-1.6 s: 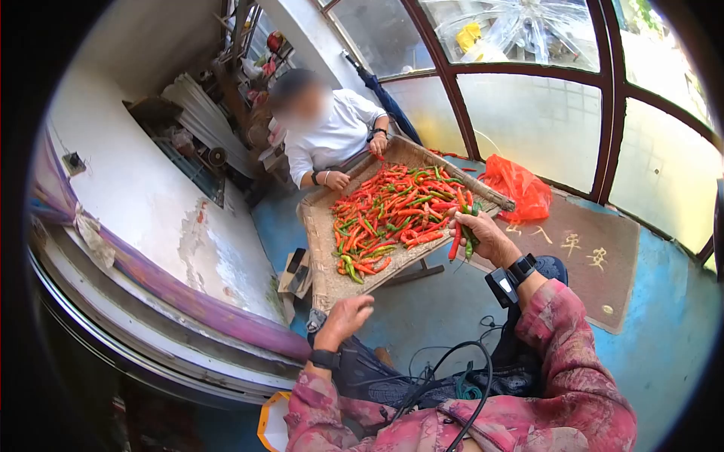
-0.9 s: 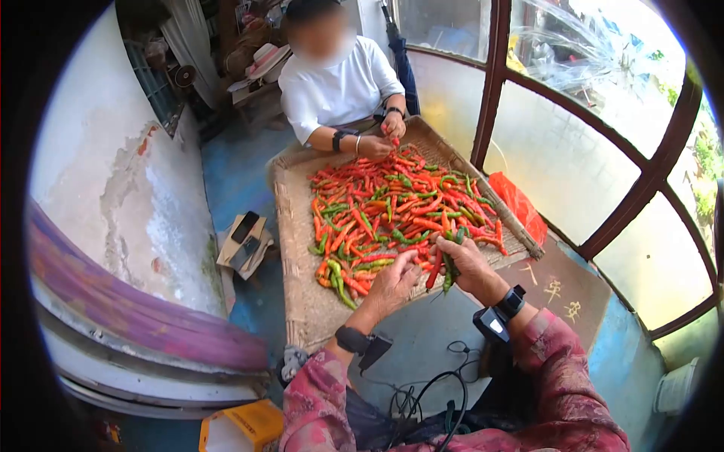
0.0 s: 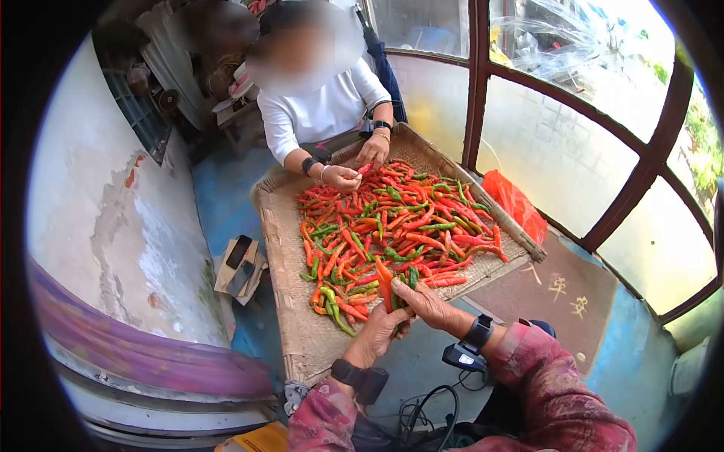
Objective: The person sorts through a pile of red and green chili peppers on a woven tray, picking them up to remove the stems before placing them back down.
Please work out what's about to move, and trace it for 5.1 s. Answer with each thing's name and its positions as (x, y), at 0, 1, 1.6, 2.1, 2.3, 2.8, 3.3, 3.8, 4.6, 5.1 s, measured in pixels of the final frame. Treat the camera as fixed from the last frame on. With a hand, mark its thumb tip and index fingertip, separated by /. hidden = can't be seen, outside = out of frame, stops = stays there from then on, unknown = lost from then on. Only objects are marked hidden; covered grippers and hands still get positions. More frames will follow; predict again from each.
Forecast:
large orange-red chili pepper: (385, 282) (349, 271) (345, 276) (370, 280) (395, 262) (423, 240) stops
slender green chili pepper: (398, 294) (369, 283) (364, 286) (384, 290) (373, 289) (392, 307) (396, 215) hidden hidden hidden
tapered red chili pepper: hidden (354, 288) (348, 292) (371, 294) (359, 295) (381, 294) (385, 293) (407, 247) hidden hidden
left hand: (411, 305)/(411, 307) (387, 292)/(387, 286) (376, 290)/(384, 291) (397, 297)/(405, 303) (386, 291)/(394, 295) (395, 294)/(405, 302) (394, 302)/(396, 292) (403, 301)/(405, 296) (430, 368)/(429, 368) (459, 437)/(461, 442)
right hand: (397, 279)/(393, 302) (416, 224)/(406, 232) (404, 256)/(410, 269) (386, 285)/(388, 298) (400, 270)/(407, 279) (384, 287)/(392, 298) (427, 215)/(414, 222) (404, 245)/(403, 249) (420, 285)/(424, 282) (449, 289)/(452, 286)

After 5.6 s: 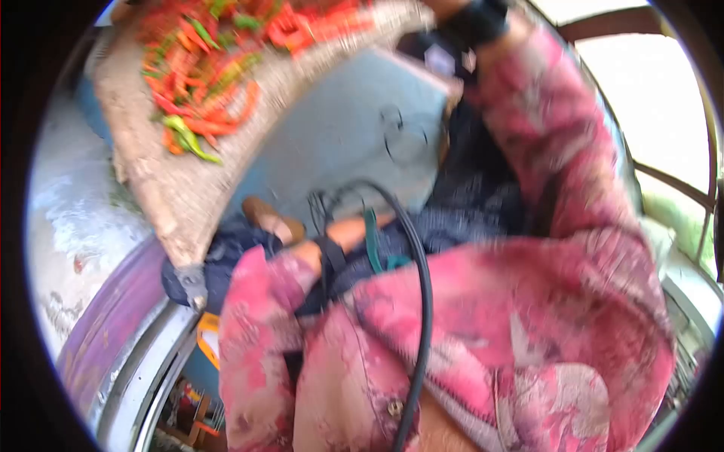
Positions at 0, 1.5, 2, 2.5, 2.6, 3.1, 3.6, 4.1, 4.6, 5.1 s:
long light green chili pepper: (190, 139) (183, 62) (219, 84) (219, 97) (214, 98) (216, 87) (219, 76) stops
small light green chili pepper: hidden hidden hidden hidden hidden hidden hidden (183, 73) (183, 88) (140, 100)
left hand: (390, 230)/(399, 237) (172, 67)/(170, 60) (204, 81)/(204, 76) (200, 91)/(200, 84) (194, 91)/(193, 83) (190, 103)/(189, 91) (208, 120)/(211, 112) (178, 96)/(169, 88) (227, 105)/(214, 96) (154, 111)/(148, 107)
right hand: (294, 19)/(293, 17) outside (249, 82)/(255, 62) (232, 63)/(235, 48) (218, 33)/(229, 19) (178, 83)/(157, 82) (202, 26)/(195, 29) outside outside outside

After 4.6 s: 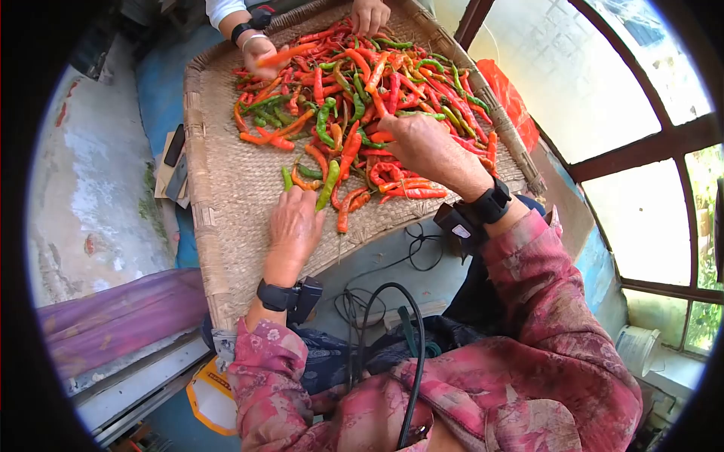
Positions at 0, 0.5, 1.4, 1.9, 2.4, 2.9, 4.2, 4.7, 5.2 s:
small light green chili pepper: (287, 179) (241, 162) (255, 154) hidden hidden hidden hidden hidden hidden
wrinkled green chili pepper: (324, 121) (324, 121) (324, 121) (316, 125) (317, 169) (246, 169) stops
thin orange chili pepper: hidden (356, 125) (248, 182) (253, 174) (253, 174) (253, 174) hidden hidden hidden
long orange chili pepper: hidden hidden hidden (318, 161) (339, 162) (334, 165) hidden hidden hidden
left hand: (321, 215)/(313, 202) (255, 184)/(244, 172) (244, 184)/(259, 178) (296, 181)/(310, 176) (301, 183)/(317, 181) (279, 182)/(301, 176) (315, 192)/(316, 181) (304, 184)/(316, 184) (353, 219)/(344, 203)
right hand: (391, 139)/(388, 130) (387, 130)/(369, 110) (349, 177)/(328, 160) (340, 171)/(327, 153) (337, 221)/(314, 203) (336, 221)/(310, 206) (354, 172)/(350, 167) (333, 202)/(322, 198) (342, 160)/(340, 154)

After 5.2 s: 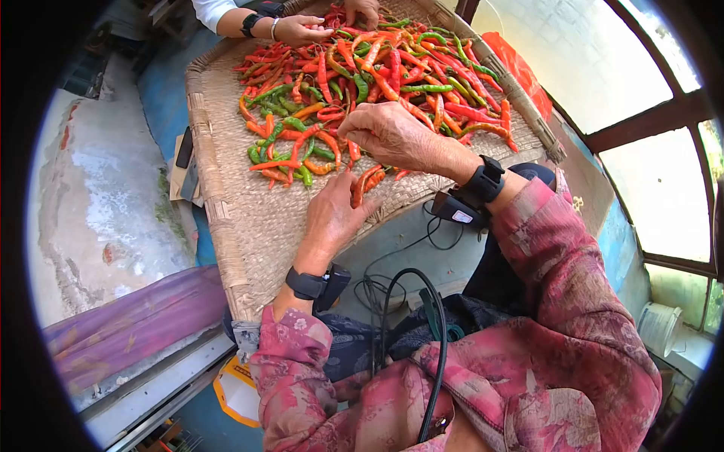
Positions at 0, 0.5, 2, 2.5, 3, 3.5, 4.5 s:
smooth red chili pepper: hidden hidden (324, 82) (270, 187) (267, 200) stops
left hand: (367, 198)/(357, 183) (283, 170)/(272, 162) (355, 134)/(324, 105) (285, 151)/(274, 159) (276, 140)/(259, 116) (332, 152)/(323, 145) (316, 113)/(324, 86)
right hand: (349, 138)/(347, 133) (358, 131)/(353, 128) (465, 99)/(460, 93) (471, 104)/(463, 99) (452, 111)/(447, 109) (445, 113)/(447, 113) (450, 118)/(454, 116)

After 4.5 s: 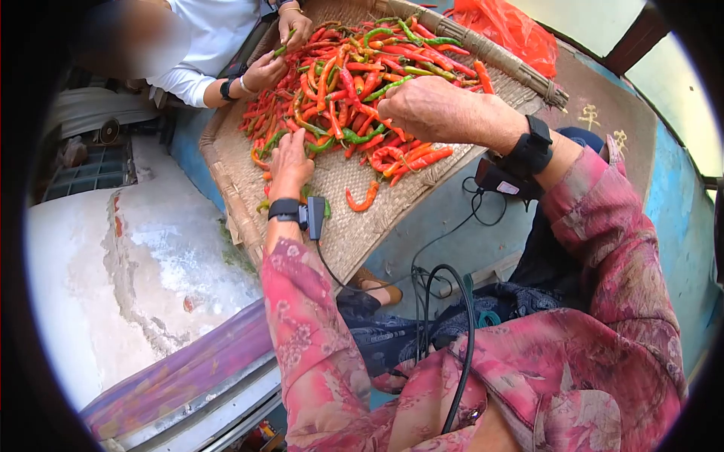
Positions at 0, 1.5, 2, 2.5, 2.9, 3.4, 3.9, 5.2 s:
left hand: (306, 151)/(302, 126) (265, 198)/(259, 183) (327, 156)/(318, 142) (259, 194)/(255, 192) (274, 173)/(267, 151) (298, 150)/(300, 143) (254, 210)/(252, 205) (281, 227)/(275, 215)
right hand: (399, 119)/(403, 114) (405, 119)/(409, 114) (402, 123)/(402, 115) (405, 120)/(407, 113) (412, 128)/(414, 123) (412, 122)/(409, 118) (419, 129)/(415, 124) (410, 128)/(415, 121)

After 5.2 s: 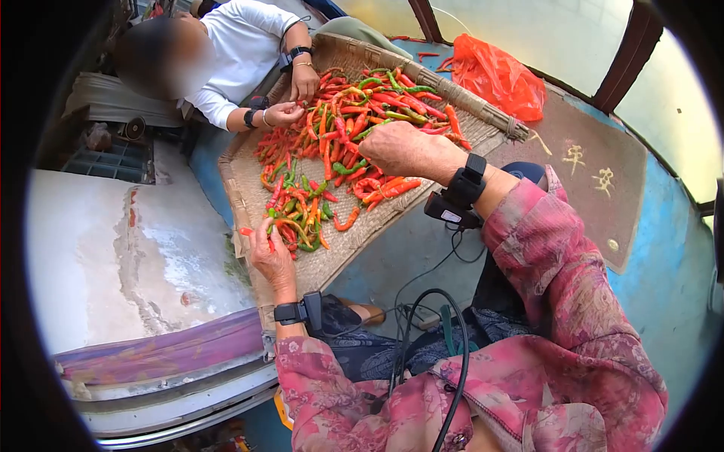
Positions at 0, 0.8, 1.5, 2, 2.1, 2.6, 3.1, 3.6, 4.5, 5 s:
dark green chili pepper: hidden (339, 169) (320, 174) (282, 196) (282, 196) (282, 196) hidden hidden hidden hidden
green chili pepper: hidden hidden hidden hidden hidden (318, 170) (286, 195) hidden hidden hidden
bright orange chili pepper: hidden hidden hidden hidden hidden (305, 208) (313, 205) (293, 210) (258, 220) (249, 229)
left hand: (273, 231)/(270, 220) (301, 224)/(297, 211) (307, 227)/(306, 215) (326, 232)/(326, 219) (327, 232)/(326, 222) (278, 229)/(267, 206) (328, 228)/(330, 204) (322, 224)/(322, 217) (302, 212)/(294, 200) (277, 218)/(261, 204)
right hand: (377, 160)/(382, 155) (349, 179)/(346, 169) (321, 182)/(325, 172) (311, 216)/(312, 206) (314, 210)/(310, 198) (311, 173)/(312, 163) (300, 193)/(285, 175) (329, 193)/(316, 180) (302, 204)/(308, 206) (332, 205)/(321, 198)

